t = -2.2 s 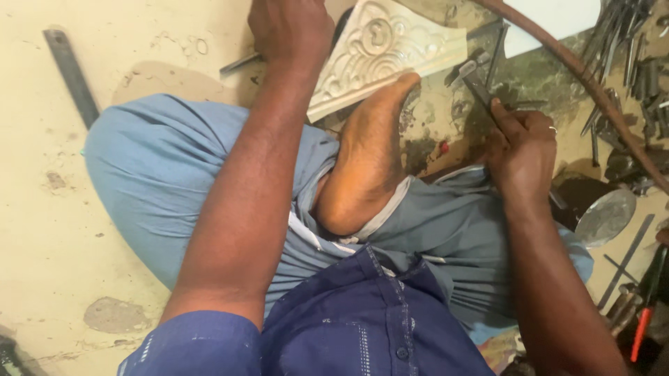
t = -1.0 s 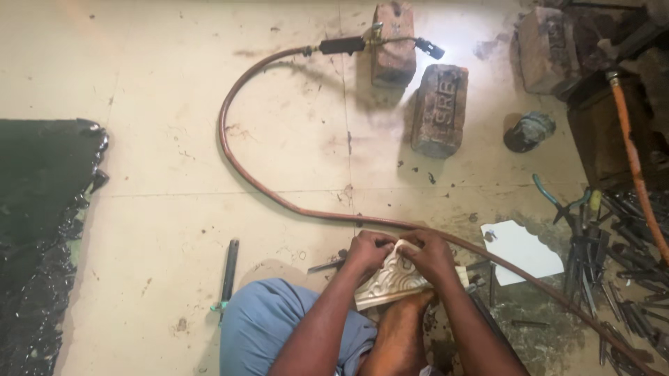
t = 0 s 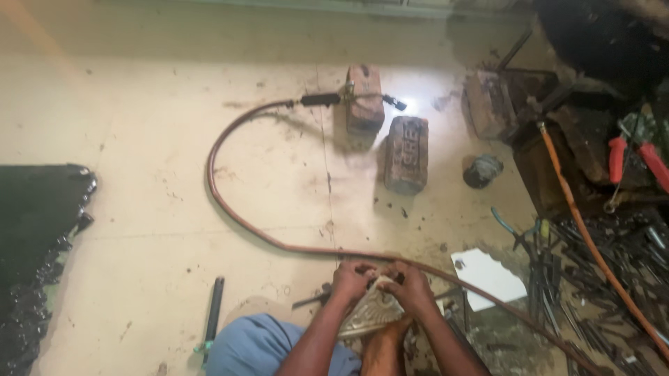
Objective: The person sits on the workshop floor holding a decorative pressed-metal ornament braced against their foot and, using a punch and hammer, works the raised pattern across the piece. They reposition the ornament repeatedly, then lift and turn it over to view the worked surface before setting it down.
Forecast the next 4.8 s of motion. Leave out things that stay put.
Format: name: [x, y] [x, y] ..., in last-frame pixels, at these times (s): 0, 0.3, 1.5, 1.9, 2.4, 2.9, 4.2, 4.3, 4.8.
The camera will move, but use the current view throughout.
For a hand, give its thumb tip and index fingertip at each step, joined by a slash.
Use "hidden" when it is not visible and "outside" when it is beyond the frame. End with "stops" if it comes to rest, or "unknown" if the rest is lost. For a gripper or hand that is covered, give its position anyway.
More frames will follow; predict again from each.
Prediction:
triangular embossed metal ornament: [376, 308] [386, 303] outside outside outside outside outside outside outside
left hand: [373, 268]/[372, 266] [380, 286]/[374, 279] outside outside outside outside outside outside outside
right hand: [380, 287]/[385, 276] [385, 280]/[388, 268] outside outside outside outside outside outside outside

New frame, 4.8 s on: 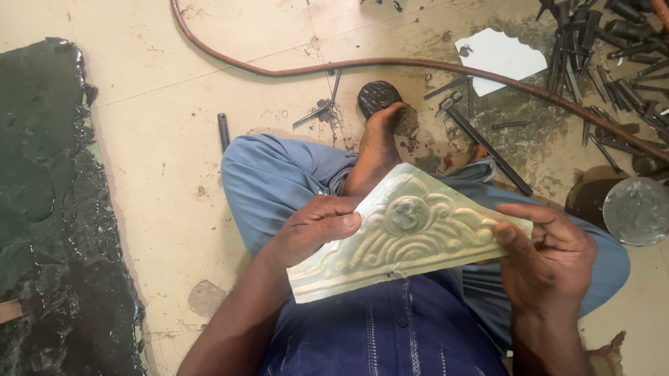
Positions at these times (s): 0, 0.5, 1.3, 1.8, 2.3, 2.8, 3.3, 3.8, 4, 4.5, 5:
triangular embossed metal ornament: [408, 234] [404, 235] [409, 246] [408, 251] [409, 254] [404, 246] [400, 236] [397, 236] [396, 239] [401, 245] [402, 247]
left hand: [352, 222]/[374, 229] [352, 212]/[371, 225] [367, 243]/[372, 257] [366, 253]/[393, 240] [351, 245]/[381, 240] [344, 233]/[355, 251] [347, 213]/[376, 223] [344, 203]/[373, 214] [345, 206]/[375, 215] [350, 223]/[370, 239] [351, 231]/[382, 232]
right hand: [508, 227]/[505, 211] [501, 225]/[499, 214] [494, 221]/[492, 202] [494, 219]/[496, 198] [519, 229]/[519, 211] [516, 229]/[516, 210] [497, 213]/[493, 201] [513, 223]/[501, 218] [508, 227]/[500, 220] [499, 223]/[495, 213] [494, 217]/[492, 203]

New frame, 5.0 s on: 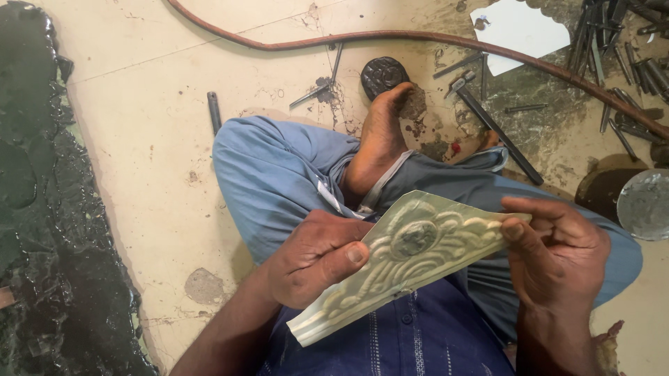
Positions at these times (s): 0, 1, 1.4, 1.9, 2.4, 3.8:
triangular embossed metal ornament: [414, 257] outside [419, 56] [390, 83] [395, 77] [393, 82]
left hand: [361, 248]/[394, 245] [317, 21]/[324, 7] [362, 73]/[350, 40] [372, 119]/[369, 87] [384, 88]/[378, 62] [282, 69]/[285, 65]
right hand: [515, 223]/[512, 207] outside [429, 70]/[434, 58] [438, 68]/[441, 70] [420, 66]/[426, 52] [517, 151]/[523, 135]

